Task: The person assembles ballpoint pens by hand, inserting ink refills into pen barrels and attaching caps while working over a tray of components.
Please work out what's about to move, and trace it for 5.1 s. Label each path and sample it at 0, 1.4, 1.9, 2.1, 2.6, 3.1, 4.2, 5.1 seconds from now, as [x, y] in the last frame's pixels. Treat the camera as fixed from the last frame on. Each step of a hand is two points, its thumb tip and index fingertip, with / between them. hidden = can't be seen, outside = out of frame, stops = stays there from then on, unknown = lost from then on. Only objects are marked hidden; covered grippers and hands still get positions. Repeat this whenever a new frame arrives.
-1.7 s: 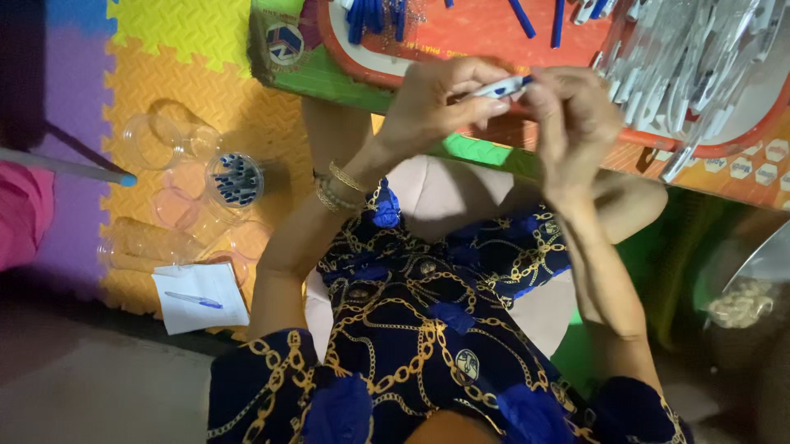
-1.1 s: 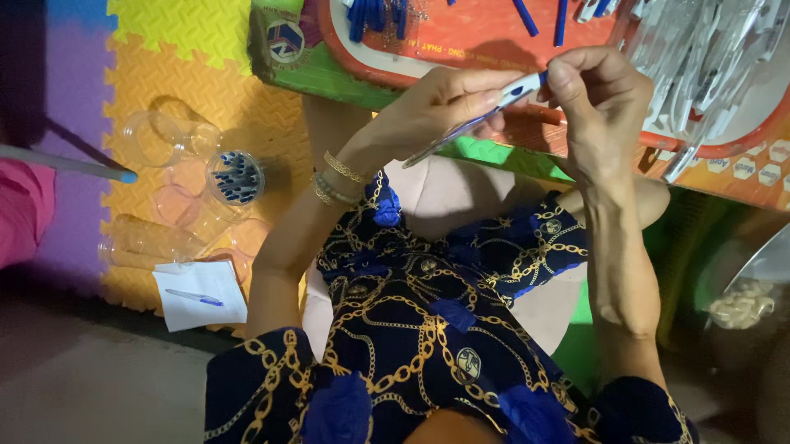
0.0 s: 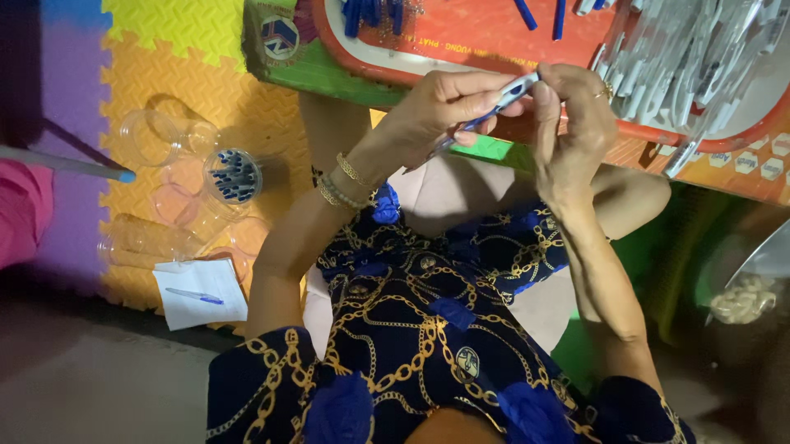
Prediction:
clear pen barrel with white clip: [481, 116] [481, 141] [478, 145] [474, 145] [479, 144] [476, 140] [476, 147] [469, 141]
blue plastic pen plunger tube: [538, 75] [543, 105] [542, 105] [542, 105] [541, 105] [548, 94] [540, 110] [546, 111]
left hand: [500, 102]/[529, 80] [502, 123]/[528, 106] [503, 130]/[528, 115] [501, 124]/[526, 115] [500, 124]/[524, 114] [500, 118]/[524, 107] [501, 127]/[523, 117] [486, 133]/[511, 113]
right hand: [544, 84]/[542, 75] [549, 89]/[552, 88] [545, 98]/[539, 104] [542, 106]/[538, 95] [548, 98]/[547, 93] [543, 96]/[544, 87] [550, 107]/[533, 95] [582, 94]/[580, 86]

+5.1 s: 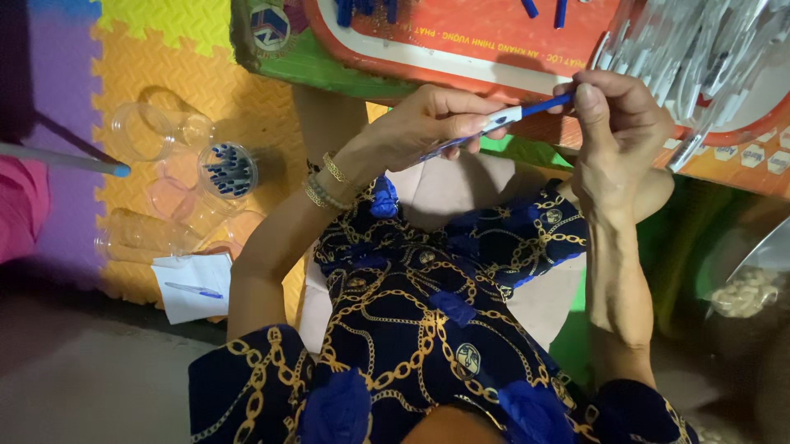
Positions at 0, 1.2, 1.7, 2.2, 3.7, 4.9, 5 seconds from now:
blue plastic pen plunger tube: [547, 105] [539, 115] [538, 114] [528, 117] [529, 114] stops
left hand: [484, 128]/[510, 107] [485, 133]/[509, 125] [484, 131]/[508, 121] [480, 132]/[505, 124] [478, 131]/[501, 125] [476, 130]/[500, 120] [478, 130]/[501, 116]
right hand: [584, 87]/[582, 78] [568, 89]/[583, 92] [565, 91]/[568, 99] [554, 101]/[553, 100] [559, 93]/[554, 106] [547, 85]/[550, 100] [557, 83]/[557, 101]

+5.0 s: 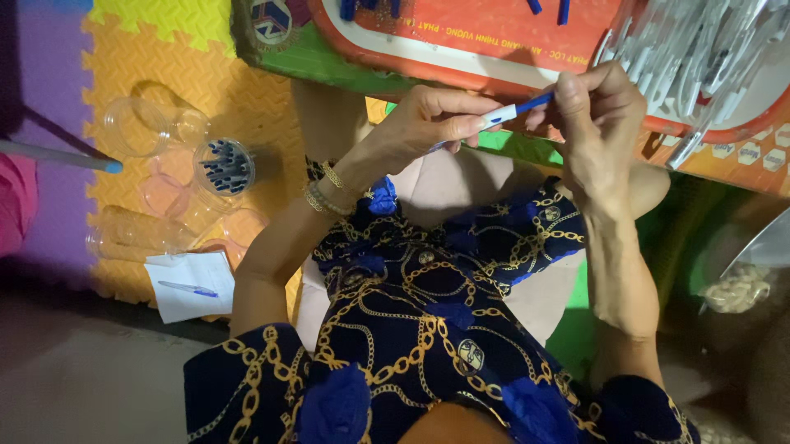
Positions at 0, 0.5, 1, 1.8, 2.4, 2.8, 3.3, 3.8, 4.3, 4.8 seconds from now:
clear pen barrel with white clip: [468, 131] [466, 135] [470, 136] [474, 137] [486, 131] [486, 129] [484, 122] [486, 127] [486, 132] [479, 140]
left hand: [482, 125]/[505, 112] [491, 119]/[511, 110] [497, 121]/[517, 106] [497, 119]/[519, 109] [501, 126]/[515, 109] [496, 124]/[511, 109] [477, 124]/[501, 115] [483, 127]/[503, 119] [490, 133]/[505, 115] [500, 128]/[515, 113]
right hand: [563, 78]/[563, 96] [536, 92]/[541, 86] [528, 95]/[523, 101] [549, 87]/[548, 93] [561, 94]/[556, 102] [573, 92]/[567, 98] [582, 94]/[585, 110] [571, 94]/[579, 99] [523, 113]/[533, 117] [532, 112]/[537, 106]

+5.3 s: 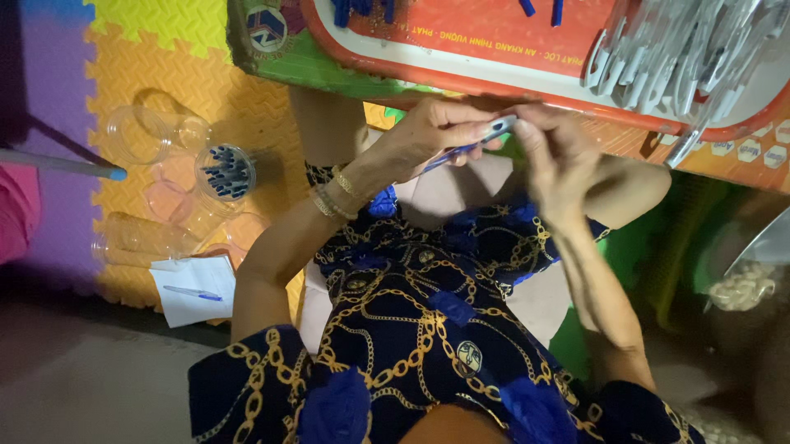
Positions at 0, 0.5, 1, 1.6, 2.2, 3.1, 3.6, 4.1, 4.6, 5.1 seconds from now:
clear pen barrel with white clip: [469, 146] [482, 137] [479, 136] [181, 73] hidden hidden hidden hidden hidden hidden
clear pen barrel with white clip: hidden hidden hidden hidden hidden hidden hidden hidden [460, 156] [390, 127]
left hand: [491, 129]/[505, 120] [490, 154]/[504, 122] [480, 142]/[497, 114] [199, 60]/[165, 29] [226, 106]/[226, 114] [241, 158]/[208, 141] [218, 227]/[189, 222] [223, 172]/[195, 161] [446, 165]/[449, 140] [403, 133]/[410, 104]
right hand: [515, 119]/[517, 104] [524, 125]/[532, 117] [520, 130]/[512, 132] [650, 133]/[639, 130] [640, 121]/[630, 127] outside [433, 8]/outside outside [469, 165]/[467, 149] outside

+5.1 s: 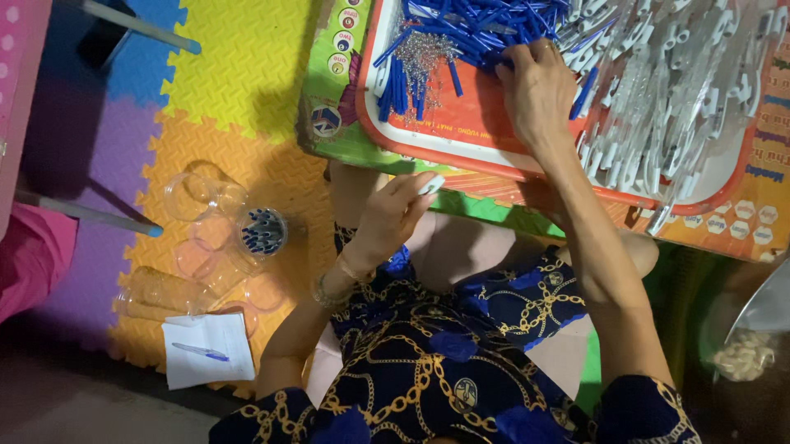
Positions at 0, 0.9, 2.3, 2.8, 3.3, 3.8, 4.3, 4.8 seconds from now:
clear pen barrel with white clip: [426, 190] [482, 123] stops
thin blue ink refill: hidden hidden [564, 85] [524, 90] [513, 89] [518, 88] [542, 66] [489, 82]
small metal spring: hidden hidden hidden hidden hidden hidden [450, 72] [464, 80]
left hand: [433, 196]/[439, 175] [441, 99]/[451, 80] [438, 68]/[442, 81] [440, 73]/[441, 76] [436, 73]/[439, 57] [426, 74]/[444, 73] [451, 80]/[455, 65] [462, 84]/[470, 62]
right hand: [502, 66]/[508, 54] [568, 53]/[580, 65] [579, 83]/[586, 83] [556, 89]/[563, 89] [544, 86]/[553, 87] [543, 86]/[552, 89] [533, 74]/[526, 71] [471, 88]/[472, 95]

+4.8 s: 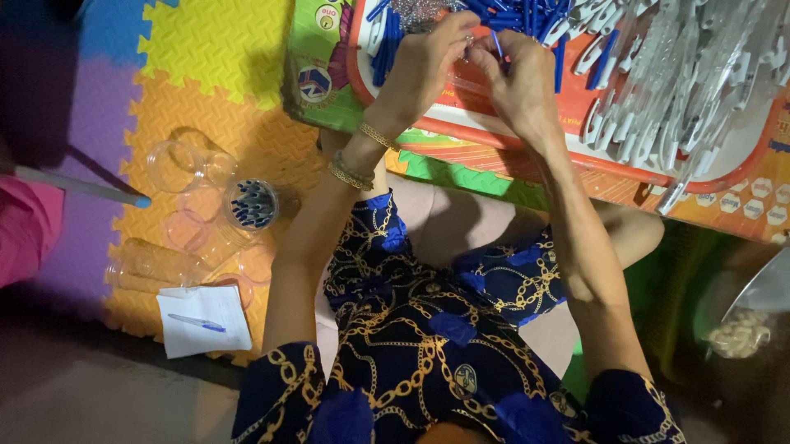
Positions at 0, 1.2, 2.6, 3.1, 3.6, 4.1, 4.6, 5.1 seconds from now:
clear pen barrel with white clip: [473, 90] [473, 90] [473, 90] [473, 90] [473, 90] [473, 90] [473, 90] [489, 101]
thin blue ink refill: [497, 46] [502, 44] [496, 55] [531, 56] [611, 77] [595, 82] [554, 93] [479, 45]
small metal spring: [469, 43] [471, 44] [459, 63] [485, 56] [501, 73] [509, 82] hidden hidden
left hand: [467, 48]/[477, 22] [465, 51]/[472, 44] [464, 41]/[461, 38] [482, 66]/[485, 52] [488, 76]/[506, 68] [498, 82]/[516, 79] [511, 109]/[521, 99] [460, 76]/[468, 73]
right hand: [477, 52]/[477, 61] [486, 43]/[487, 42] [468, 62]/[472, 56] [493, 50]/[490, 58] [689, 57]/[615, 63] [673, 63]/[600, 69] [595, 68]/[530, 80] [504, 103]/[508, 84]

